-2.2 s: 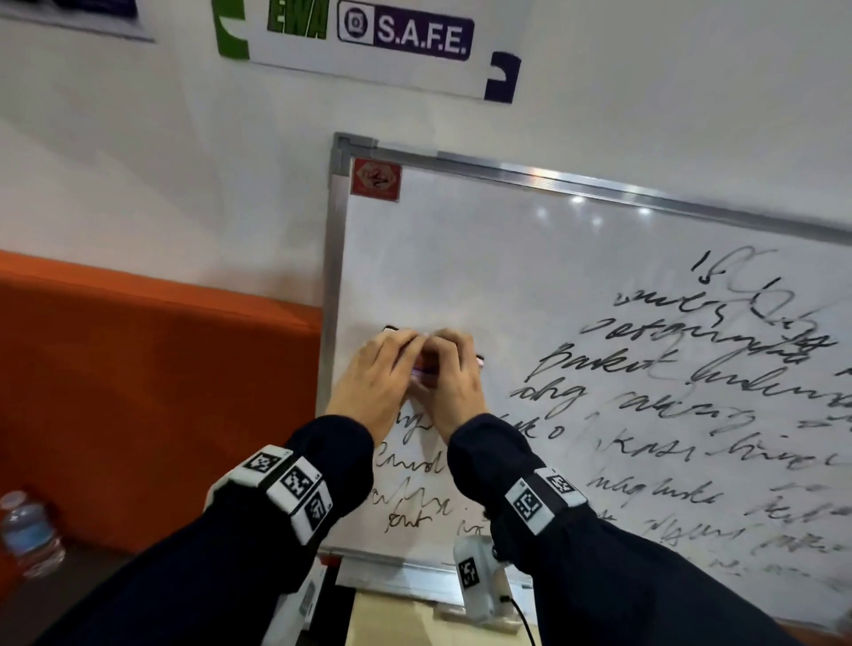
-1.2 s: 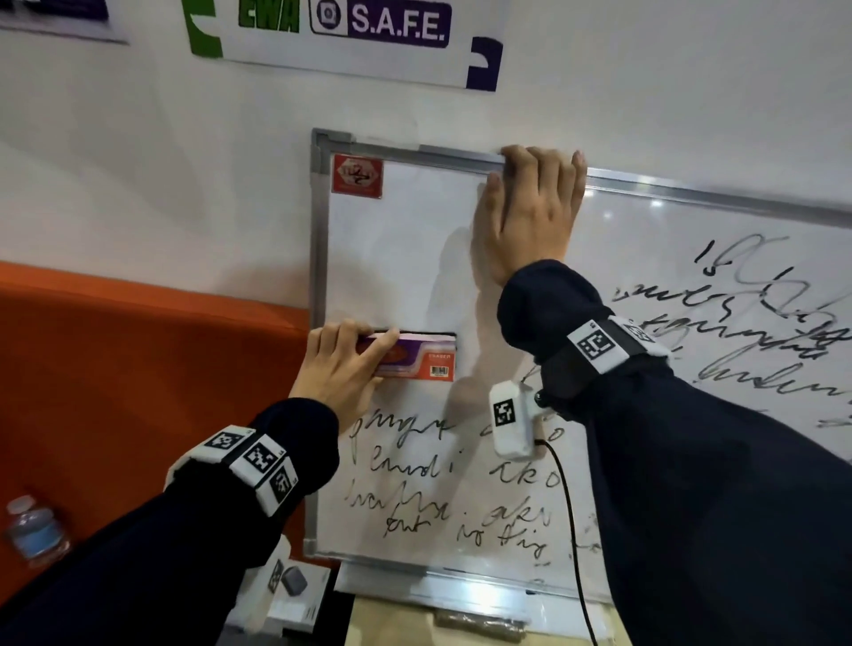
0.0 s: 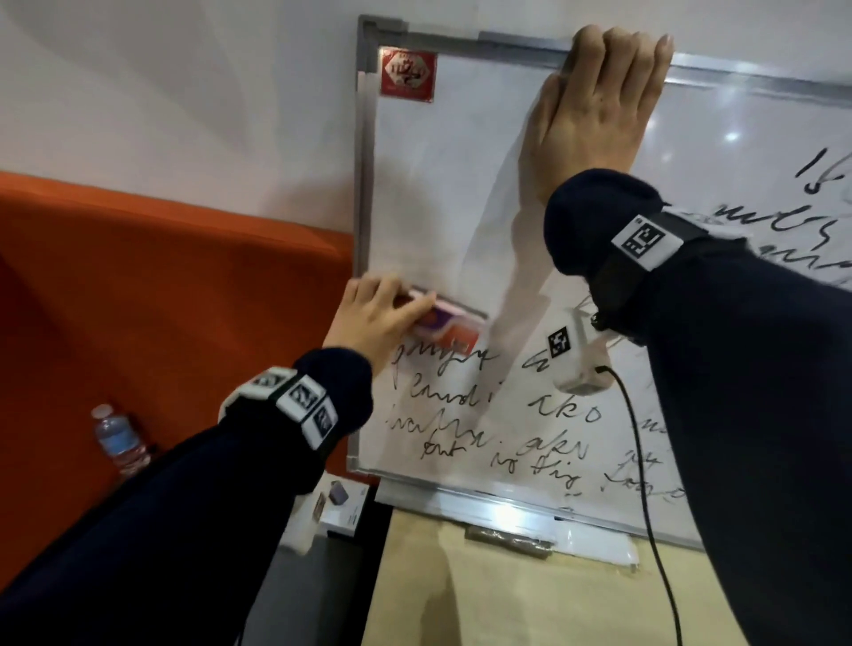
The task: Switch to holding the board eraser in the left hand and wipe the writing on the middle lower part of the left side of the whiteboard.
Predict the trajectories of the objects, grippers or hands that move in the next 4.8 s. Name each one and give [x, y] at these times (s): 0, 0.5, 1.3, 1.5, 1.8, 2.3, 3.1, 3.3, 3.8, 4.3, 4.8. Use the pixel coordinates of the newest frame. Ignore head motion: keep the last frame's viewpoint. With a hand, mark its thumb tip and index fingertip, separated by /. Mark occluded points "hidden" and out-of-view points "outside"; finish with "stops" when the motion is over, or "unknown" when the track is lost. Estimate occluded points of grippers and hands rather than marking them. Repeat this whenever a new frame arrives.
purple and orange board eraser: [437, 321] [443, 352] [480, 360] [435, 324] [477, 353] [474, 337] [482, 357] [469, 356] [416, 368] [409, 333] [414, 291]
left hand: [391, 333]/[421, 296] [398, 362]/[435, 331] [426, 356]/[476, 341] [383, 327]/[429, 297] [434, 357]/[462, 316] [437, 352]/[477, 312] [429, 356]/[463, 343] [420, 364]/[466, 342] [356, 379]/[426, 334] [365, 351]/[411, 306] [366, 308]/[412, 257]
right hand: [569, 81]/[590, 43] [566, 86]/[585, 48] [563, 89]/[583, 47] [562, 93]/[584, 45] [564, 89]/[582, 47] [586, 76]/[581, 46] [592, 87]/[582, 43] [588, 96]/[581, 42] [593, 86]/[580, 44] [585, 88]/[579, 45] [586, 85]/[581, 47]

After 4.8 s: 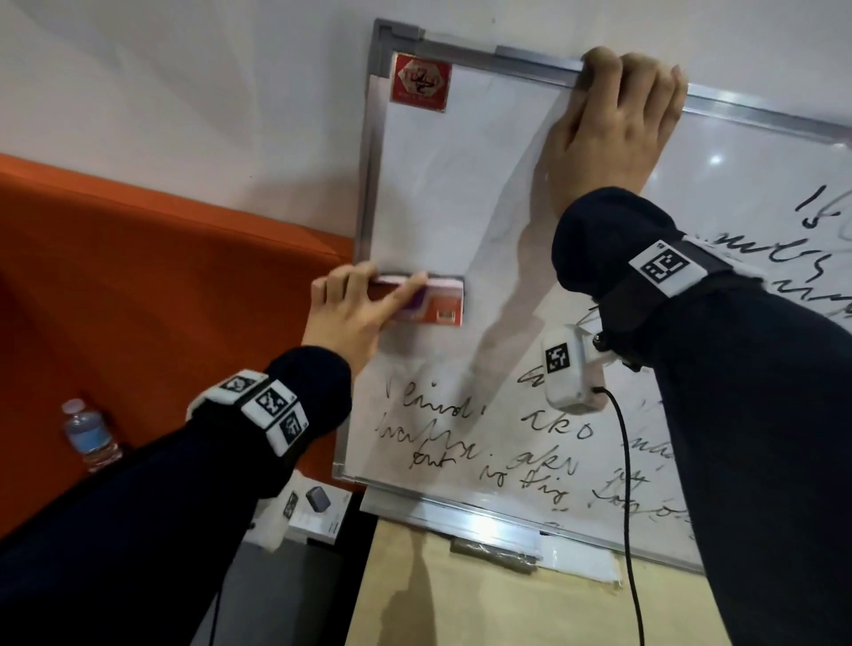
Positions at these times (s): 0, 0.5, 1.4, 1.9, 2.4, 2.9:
purple and orange board eraser: [414, 300] [449, 302] [434, 332] [446, 322] [440, 361] [466, 411]
left hand: [363, 314]/[414, 265] [386, 321]/[446, 278] [406, 361]/[433, 314] [421, 346]/[440, 298] [400, 387]/[449, 338] [428, 405]/[486, 394]
right hand: [601, 105]/[598, 68] [600, 118]/[598, 68] [590, 127]/[597, 73] [603, 131]/[600, 66] [602, 147]/[600, 59] [612, 152]/[608, 66]

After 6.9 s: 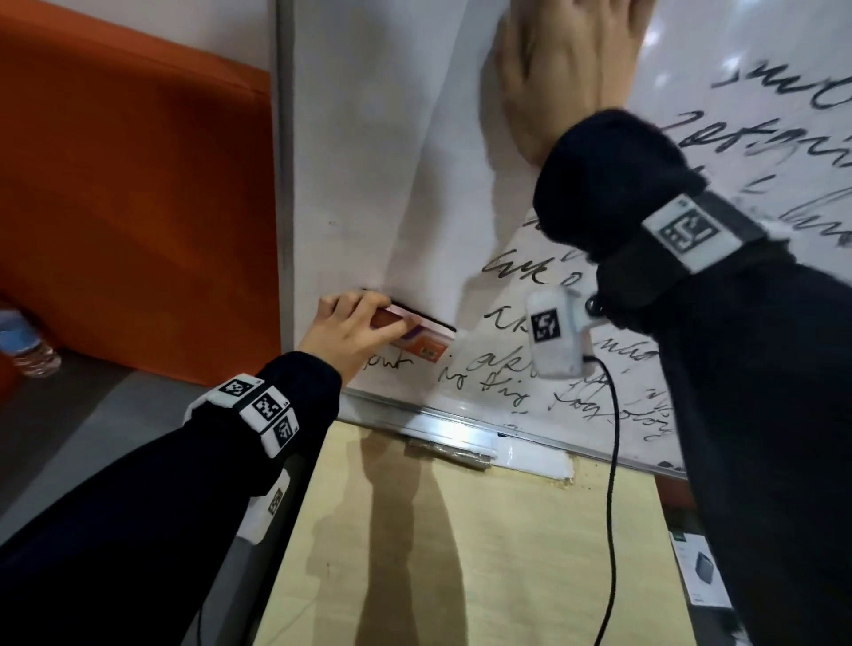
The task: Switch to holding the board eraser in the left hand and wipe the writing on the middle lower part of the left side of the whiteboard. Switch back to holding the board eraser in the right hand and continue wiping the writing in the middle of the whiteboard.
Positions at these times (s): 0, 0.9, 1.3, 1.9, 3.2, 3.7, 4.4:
purple and orange board eraser: [410, 332] [414, 331] [389, 316] [388, 356] [415, 373] [396, 382] [444, 322]
left hand: [356, 333]/[408, 310] [369, 347]/[395, 310] [355, 303]/[323, 253] [300, 251]/[293, 256] [302, 251]/[300, 260] stops
right hand: [519, 48]/[507, 29] [423, 336]/[421, 289] [428, 332]/[399, 304] [425, 355]/[389, 330] [438, 384]/[416, 360] [410, 390]/[401, 366] [464, 339]/[462, 309]

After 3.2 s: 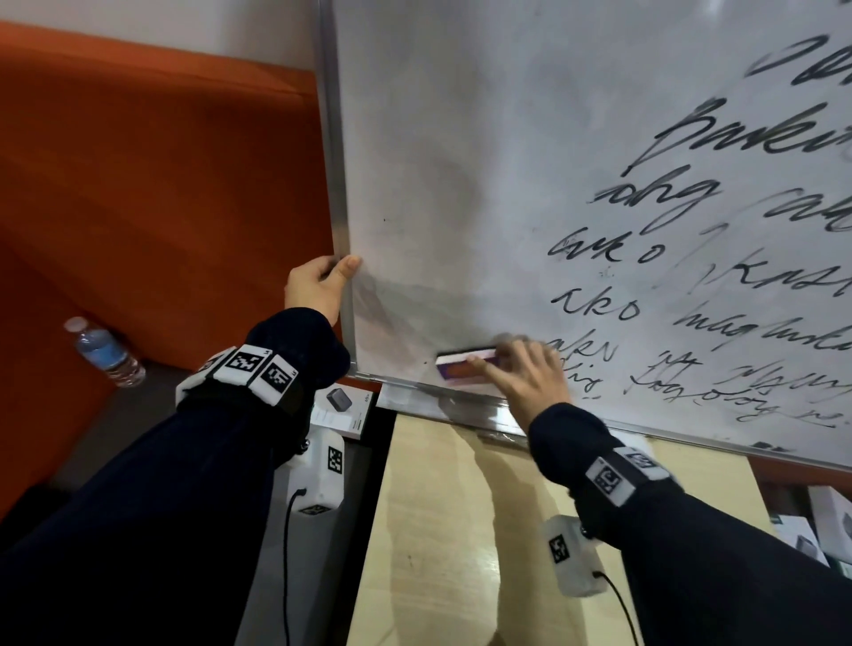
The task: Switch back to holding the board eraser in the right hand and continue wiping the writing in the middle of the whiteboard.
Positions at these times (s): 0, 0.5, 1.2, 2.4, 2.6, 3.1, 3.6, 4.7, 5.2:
purple and orange board eraser: [478, 365] [460, 375] [508, 312] [433, 190] [462, 143] outside outside outside outside
left hand: [357, 252]/[354, 260] [357, 251]/[352, 259] [357, 255]/[352, 263] [291, 146]/[317, 177] [315, 115]/[318, 97] outside outside outside outside
right hand: [503, 375]/[479, 351] [474, 383]/[463, 359] [528, 327]/[527, 296] [468, 239]/[444, 173] [480, 203]/[477, 121] [688, 69]/outside [811, 62]/outside outside outside

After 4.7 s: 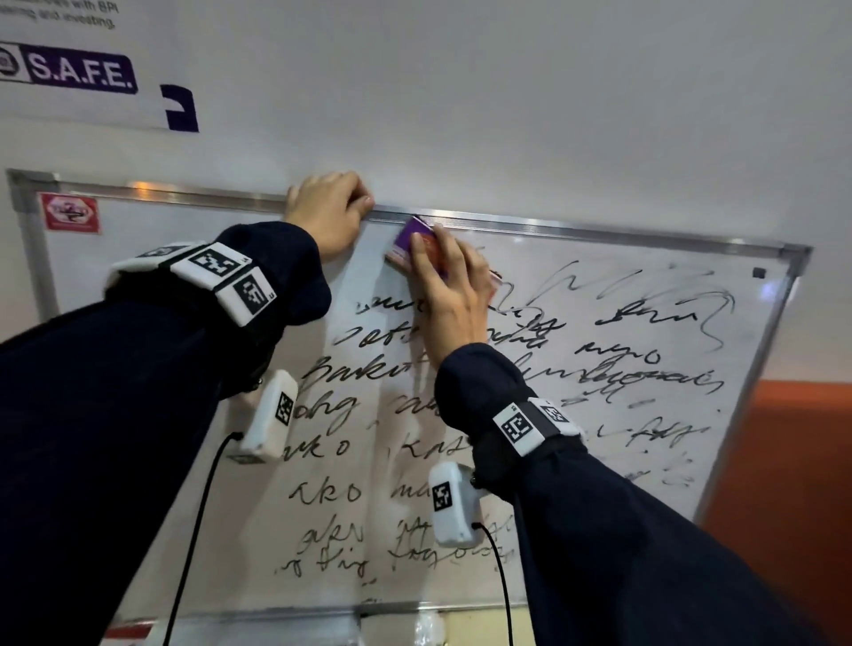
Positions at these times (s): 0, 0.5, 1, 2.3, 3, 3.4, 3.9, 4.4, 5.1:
purple and orange board eraser: [441, 261] [489, 259] [472, 255] [493, 294] [446, 269] [393, 277] [341, 316] [343, 302] [378, 290]
left hand: [367, 192]/[363, 197] [370, 193]/[369, 200] [367, 192]/[367, 200] [366, 193]/[367, 200] [369, 198]/[367, 204] [298, 211]/[260, 202] [296, 229]/[265, 194] stops
right hand: [436, 291]/[428, 235] [482, 286]/[471, 234] [461, 290]/[435, 242] [496, 326]/[465, 277] [442, 295]/[421, 252] [383, 300]/[364, 267] [331, 326]/[312, 300] [336, 311]/[320, 285] [368, 304]/[354, 272]

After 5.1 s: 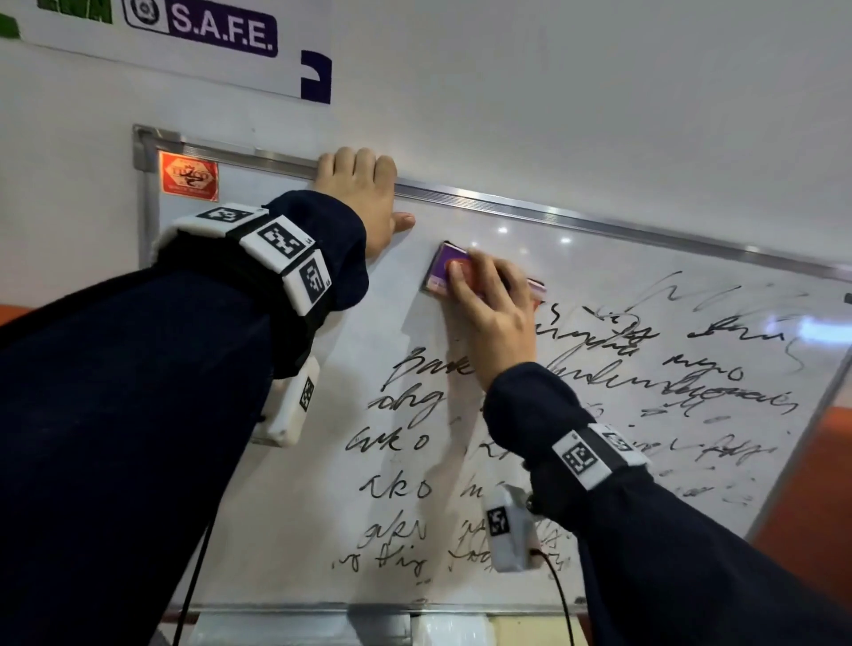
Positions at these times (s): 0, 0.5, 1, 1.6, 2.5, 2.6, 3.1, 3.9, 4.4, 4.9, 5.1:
purple and orange board eraser: [483, 284] [474, 271] [501, 269] [454, 303] [533, 289] [509, 310] [475, 307] [495, 293] [472, 293] [470, 303] [435, 329]
left hand: [411, 215]/[377, 174] [411, 212]/[376, 173] [411, 213]/[376, 174] [403, 186]/[380, 173] [397, 202]/[380, 171] [396, 202]/[379, 170] [395, 204]/[377, 173] [396, 204]/[379, 173] [395, 205]/[378, 172] [395, 202]/[378, 169] [398, 210]/[384, 166]
right hand: [469, 297]/[462, 263] [459, 291]/[449, 257] [480, 299]/[478, 237] [437, 322]/[425, 280] [504, 314]/[517, 255] [490, 326]/[485, 283] [460, 324]/[449, 284] [475, 313]/[479, 258] [453, 303]/[447, 267] [448, 319]/[438, 281] [420, 348]/[402, 318]

